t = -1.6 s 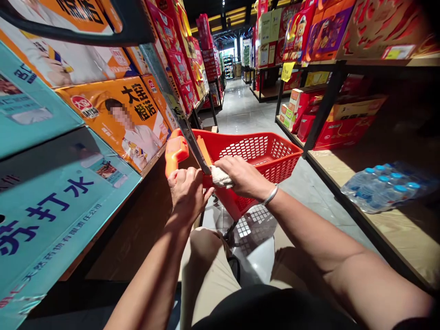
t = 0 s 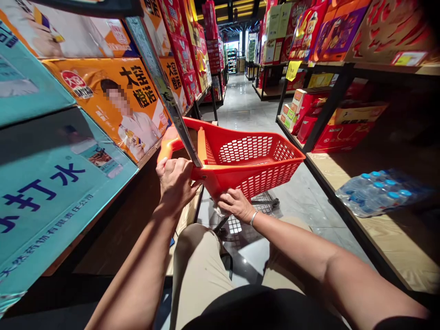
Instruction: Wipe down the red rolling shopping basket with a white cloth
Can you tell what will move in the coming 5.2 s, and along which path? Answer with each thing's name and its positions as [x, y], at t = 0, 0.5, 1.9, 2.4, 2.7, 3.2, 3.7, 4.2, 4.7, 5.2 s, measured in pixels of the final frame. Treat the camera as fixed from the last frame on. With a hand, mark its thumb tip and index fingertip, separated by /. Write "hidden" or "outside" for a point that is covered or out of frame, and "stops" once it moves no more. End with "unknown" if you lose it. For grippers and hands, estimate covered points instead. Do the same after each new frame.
red rolling shopping basket: [239, 163] [237, 164] [239, 160] [231, 160] [230, 162] [229, 164] [228, 163] [231, 163] [229, 162] [226, 154]
white cloth: [221, 207] [239, 180] [232, 173] [273, 160] [240, 186] [258, 172] [261, 173] [251, 166] [272, 164] [279, 159]
left hand: [199, 176]/[195, 170] [200, 178]/[195, 169] [232, 182]/[225, 168] [231, 175]/[227, 168] [225, 174]/[226, 167] [225, 175]/[226, 167] [225, 176]/[226, 168] [225, 174]/[224, 167] [228, 170]/[225, 158] [238, 165]/[233, 159]
right hand: [223, 204]/[215, 205] [242, 181]/[231, 178] [242, 176]/[229, 165] [276, 168]/[275, 151] [247, 190]/[239, 179] [259, 179]/[256, 164] [267, 178]/[263, 162] [261, 171]/[251, 158] [277, 173]/[269, 159] [278, 165]/[283, 153]

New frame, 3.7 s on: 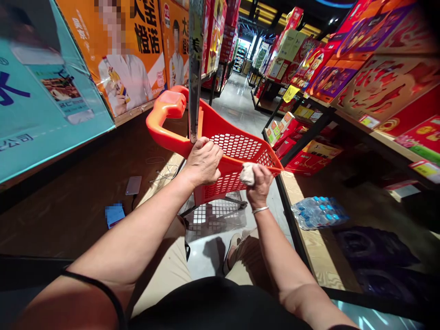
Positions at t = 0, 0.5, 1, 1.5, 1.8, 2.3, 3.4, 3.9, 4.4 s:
red rolling shopping basket: [223, 154] [226, 156] [223, 154] [221, 145] [222, 143] [225, 148] [216, 145] [220, 143] [222, 142]
white cloth: [247, 174] [242, 165] [259, 168] [264, 166] [237, 177] [255, 168] [257, 167] [262, 168] [247, 181]
left hand: [216, 167]/[220, 159] [217, 165]/[218, 157] [219, 162]/[220, 149] [229, 160]/[227, 153] [228, 155]/[225, 150] [229, 154]/[224, 147] [232, 167]/[236, 156] [228, 163]/[234, 154] [227, 162]/[234, 154]
right hand: [251, 180]/[253, 165] [249, 172]/[244, 157] [261, 178]/[258, 163] [261, 171]/[269, 162] [242, 182]/[243, 171] [258, 167]/[259, 159] [255, 170]/[256, 160] [264, 174]/[263, 162] [253, 185]/[247, 178]

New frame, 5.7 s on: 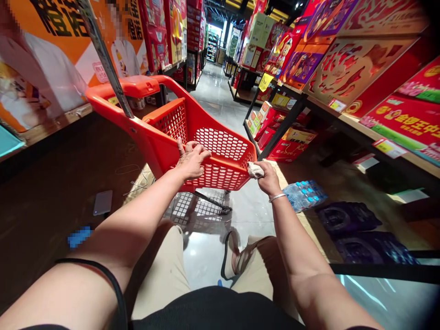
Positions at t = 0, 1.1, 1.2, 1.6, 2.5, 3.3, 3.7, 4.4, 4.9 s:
red rolling shopping basket: [196, 142] [202, 145] [201, 145] [201, 146] [199, 145] [202, 149] [205, 146] [204, 148] [201, 146]
white cloth: [255, 170] [252, 172] [252, 171] [237, 185] [223, 204] [256, 171] [253, 180] [237, 185] [245, 174]
left hand: [201, 166]/[210, 158] [228, 184]/[232, 178] [226, 183]/[233, 179] [219, 186]/[232, 179] [218, 188]/[233, 181] [238, 200]/[231, 190] [236, 190]/[228, 184] [212, 180]/[219, 179] [216, 191]/[214, 189]
right hand: [260, 176]/[252, 165] [257, 180]/[249, 167] [256, 180]/[250, 166] [240, 193]/[235, 180] [231, 206]/[223, 201] [263, 176]/[254, 168] [247, 185]/[250, 175] [237, 190]/[235, 182] [247, 181]/[244, 169]

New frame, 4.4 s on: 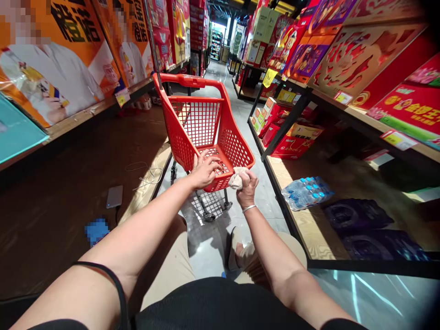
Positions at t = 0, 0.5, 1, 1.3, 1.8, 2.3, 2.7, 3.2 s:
red rolling shopping basket: [205, 142] [203, 141] [202, 144] [203, 145] [204, 145] [202, 146] [203, 147] [212, 149]
white cloth: [238, 179] [245, 168] [240, 172] [221, 198] [222, 193] [230, 172] [226, 175] [215, 181]
left hand: [214, 173]/[220, 172] [217, 184]/[215, 181] [211, 182]/[204, 180] [209, 179]/[202, 180] [206, 177]/[199, 181] [204, 180]/[194, 183] [204, 182]/[193, 180] [198, 180]/[206, 173]
right hand: [239, 183]/[236, 176] [248, 175]/[245, 163] [243, 177]/[237, 166] [229, 197]/[221, 190] [228, 193]/[223, 186] [233, 171]/[225, 167] [231, 170]/[226, 172] [223, 178]/[216, 176]

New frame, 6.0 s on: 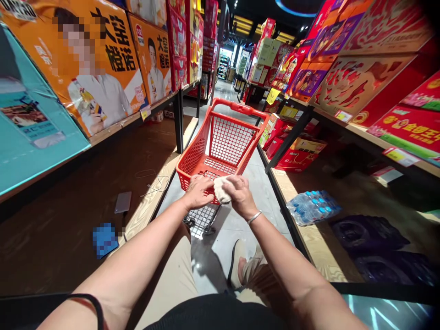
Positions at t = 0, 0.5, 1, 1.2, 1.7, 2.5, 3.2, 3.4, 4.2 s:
red rolling shopping basket: [219, 158] [215, 157] [215, 155] [215, 154] [215, 155] [226, 158] [242, 162] stops
white cloth: [221, 190] [234, 166] [237, 159] [225, 172] [217, 195] [220, 205] [253, 183] [249, 183] [234, 184]
left hand: [212, 195]/[217, 188] [211, 191]/[211, 188] [215, 198]/[219, 185] [211, 195]/[215, 187] [206, 193]/[210, 189] [203, 189]/[205, 189] [217, 193]/[215, 193] [218, 193]/[217, 194] [226, 193]/[226, 194]
right hand: [231, 189]/[227, 184] [238, 166]/[233, 166] [237, 161]/[235, 162] [231, 173]/[223, 171] [219, 202]/[214, 190] [226, 208]/[220, 201] [242, 186]/[258, 176] unknown

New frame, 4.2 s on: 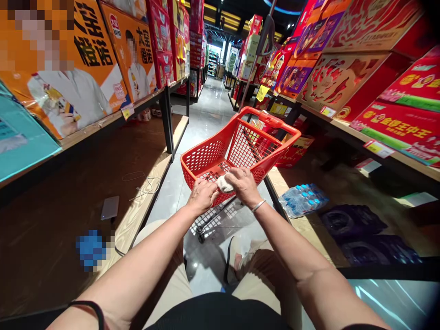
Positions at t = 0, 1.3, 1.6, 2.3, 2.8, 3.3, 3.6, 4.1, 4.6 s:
red rolling shopping basket: [232, 159] [226, 157] [228, 158] [229, 162] [230, 165] [225, 170] stops
white cloth: [225, 183] [220, 172] [213, 190] [227, 181] [206, 177] [244, 172] [231, 181] [236, 191] [219, 196]
left hand: [217, 193]/[218, 194] [198, 184]/[204, 170] [195, 184]/[202, 170] [192, 186]/[200, 173] [191, 187]/[200, 174] [210, 186]/[214, 171] [209, 188]/[217, 174] [203, 185]/[212, 172] [203, 187]/[212, 174]
right hand: [231, 181]/[226, 178] [228, 173]/[223, 167] [220, 186]/[215, 182] [237, 180]/[232, 173] [213, 175]/[210, 172] [255, 173]/[249, 165] [237, 184]/[229, 179] [244, 188]/[236, 184] [227, 194]/[219, 189]

